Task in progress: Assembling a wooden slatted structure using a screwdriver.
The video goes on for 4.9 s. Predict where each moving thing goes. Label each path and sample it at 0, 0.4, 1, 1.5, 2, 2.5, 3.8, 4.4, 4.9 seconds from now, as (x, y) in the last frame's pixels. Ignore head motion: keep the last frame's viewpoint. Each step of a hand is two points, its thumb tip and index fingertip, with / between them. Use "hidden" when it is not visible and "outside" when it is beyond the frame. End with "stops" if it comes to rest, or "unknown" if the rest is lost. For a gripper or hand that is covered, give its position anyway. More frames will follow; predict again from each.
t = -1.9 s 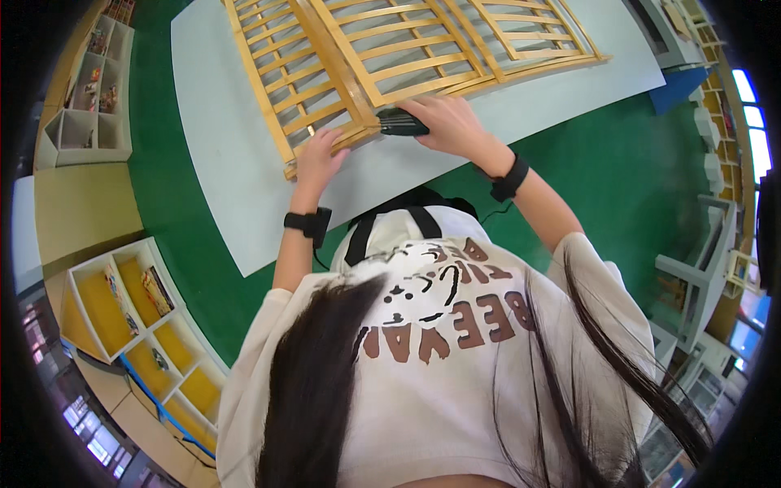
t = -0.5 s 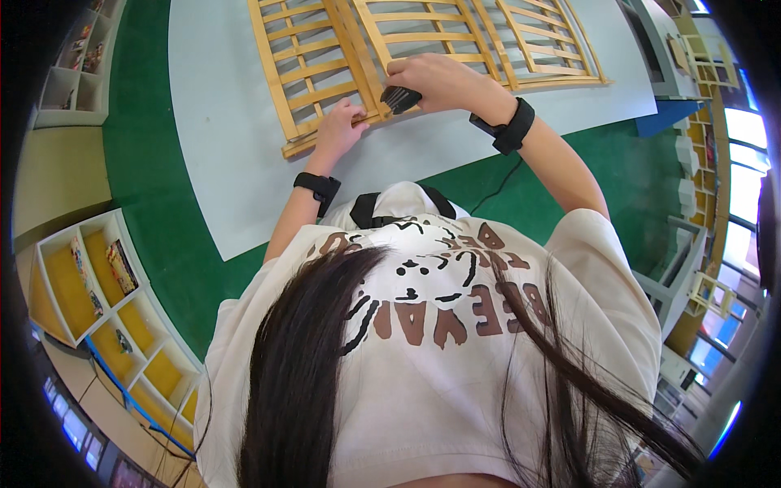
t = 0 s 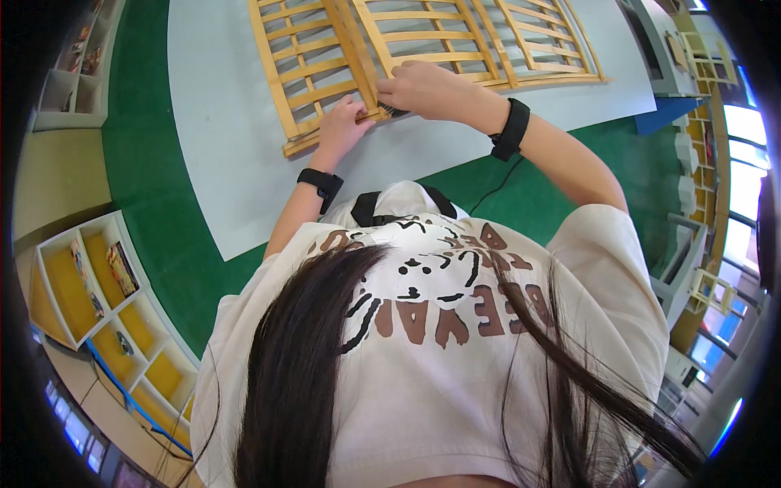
black and green screwdriver: (395, 110) (394, 114) (391, 111) (389, 102) (387, 116) (398, 115) (408, 89) (396, 81) (395, 96)
right hand: (412, 97)/(395, 96) (405, 96)/(403, 97) (404, 97)/(402, 97) (420, 120)/(414, 102) (404, 106)/(399, 101) (405, 106)/(384, 100) (411, 110)/(383, 100) (409, 109)/(388, 101) (382, 90)/(408, 78)

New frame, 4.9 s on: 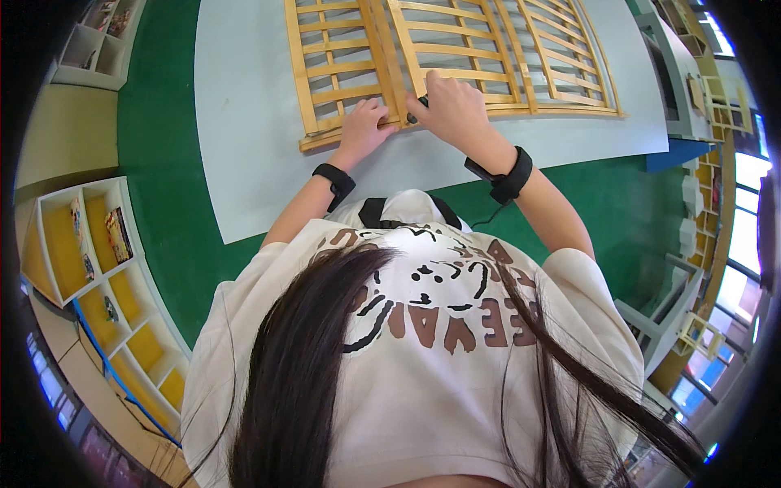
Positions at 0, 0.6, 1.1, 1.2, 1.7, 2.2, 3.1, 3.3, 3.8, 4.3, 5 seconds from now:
left hand: (394, 130)/(382, 123) (395, 131)/(383, 123) (394, 129)/(382, 122) (395, 129)/(384, 122) (395, 129)/(384, 120) (395, 130)/(384, 121) (394, 130)/(383, 122) (394, 128)/(385, 122) (336, 129)/(333, 123) (324, 144)/(310, 136) (321, 143)/(307, 136)
right hand: (407, 100)/(433, 92) (417, 121)/(403, 80) (427, 121)/(402, 103) (431, 120)/(403, 105) (430, 122)/(415, 116) (439, 126)/(433, 124) (437, 127)/(410, 95) (446, 125)/(406, 99) (448, 115)/(422, 90) (436, 108)/(422, 98) (408, 102)/(429, 89)

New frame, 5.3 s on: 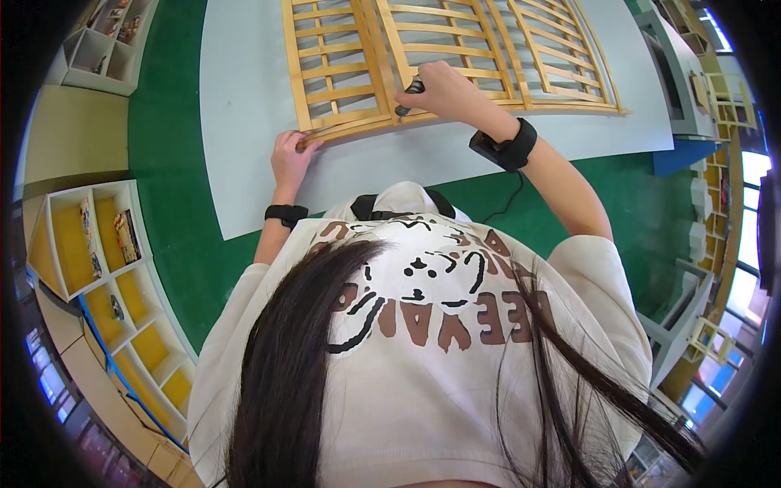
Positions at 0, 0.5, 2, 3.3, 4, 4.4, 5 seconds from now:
black and green screwdriver: (410, 95) (405, 98) hidden hidden (401, 109) (401, 99) (401, 112)
left hand: (317, 142)/(304, 139) (319, 143)/(303, 133) (323, 135)/(290, 110) (412, 126)/(412, 99) (370, 144)/(370, 130) (370, 147)/(374, 131) (367, 146)/(369, 138)
right hand: (399, 97)/(434, 93) (405, 108)/(419, 91) (409, 119)/(408, 116) (406, 119)/(408, 98) (409, 113)/(401, 105) (417, 113)/(377, 88) (418, 106)/(397, 100)

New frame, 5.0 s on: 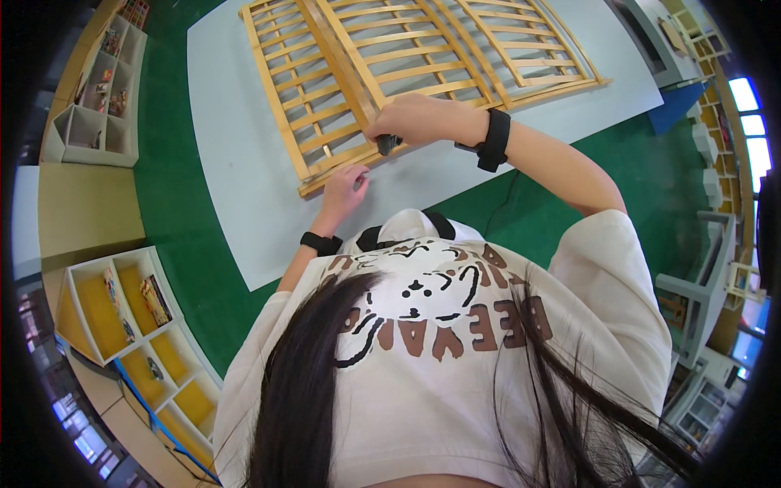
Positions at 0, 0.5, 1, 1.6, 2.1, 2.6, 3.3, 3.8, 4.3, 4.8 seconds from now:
right hand: (401, 134)/(381, 133) (394, 153)/(380, 136) (406, 133)/(401, 126) (394, 137)/(391, 127) (400, 133)/(367, 109) (402, 135)/(392, 131) (402, 138)/(398, 125) (411, 135)/(407, 129) (407, 132)/(401, 128) (403, 125)/(399, 120)

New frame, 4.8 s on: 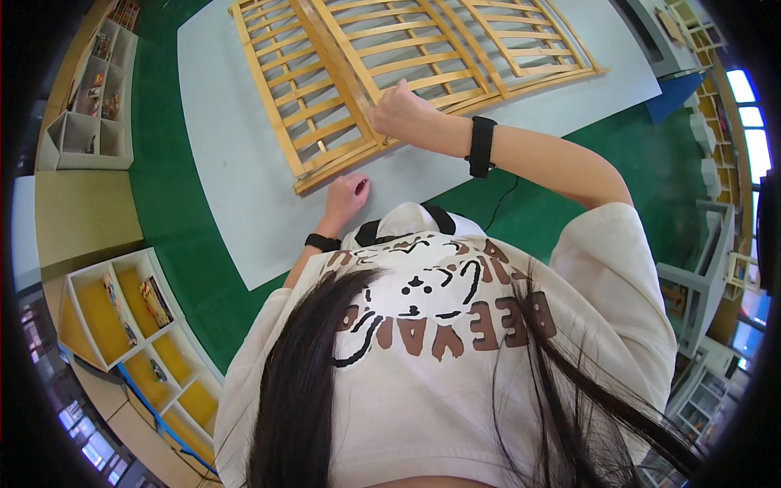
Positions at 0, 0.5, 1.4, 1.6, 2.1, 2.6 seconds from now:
right hand: (397, 118)/(393, 113) (398, 126)/(398, 118) (392, 141)/(402, 118) (397, 132)/(402, 116) (406, 124)/(395, 116) (404, 123)/(398, 120)

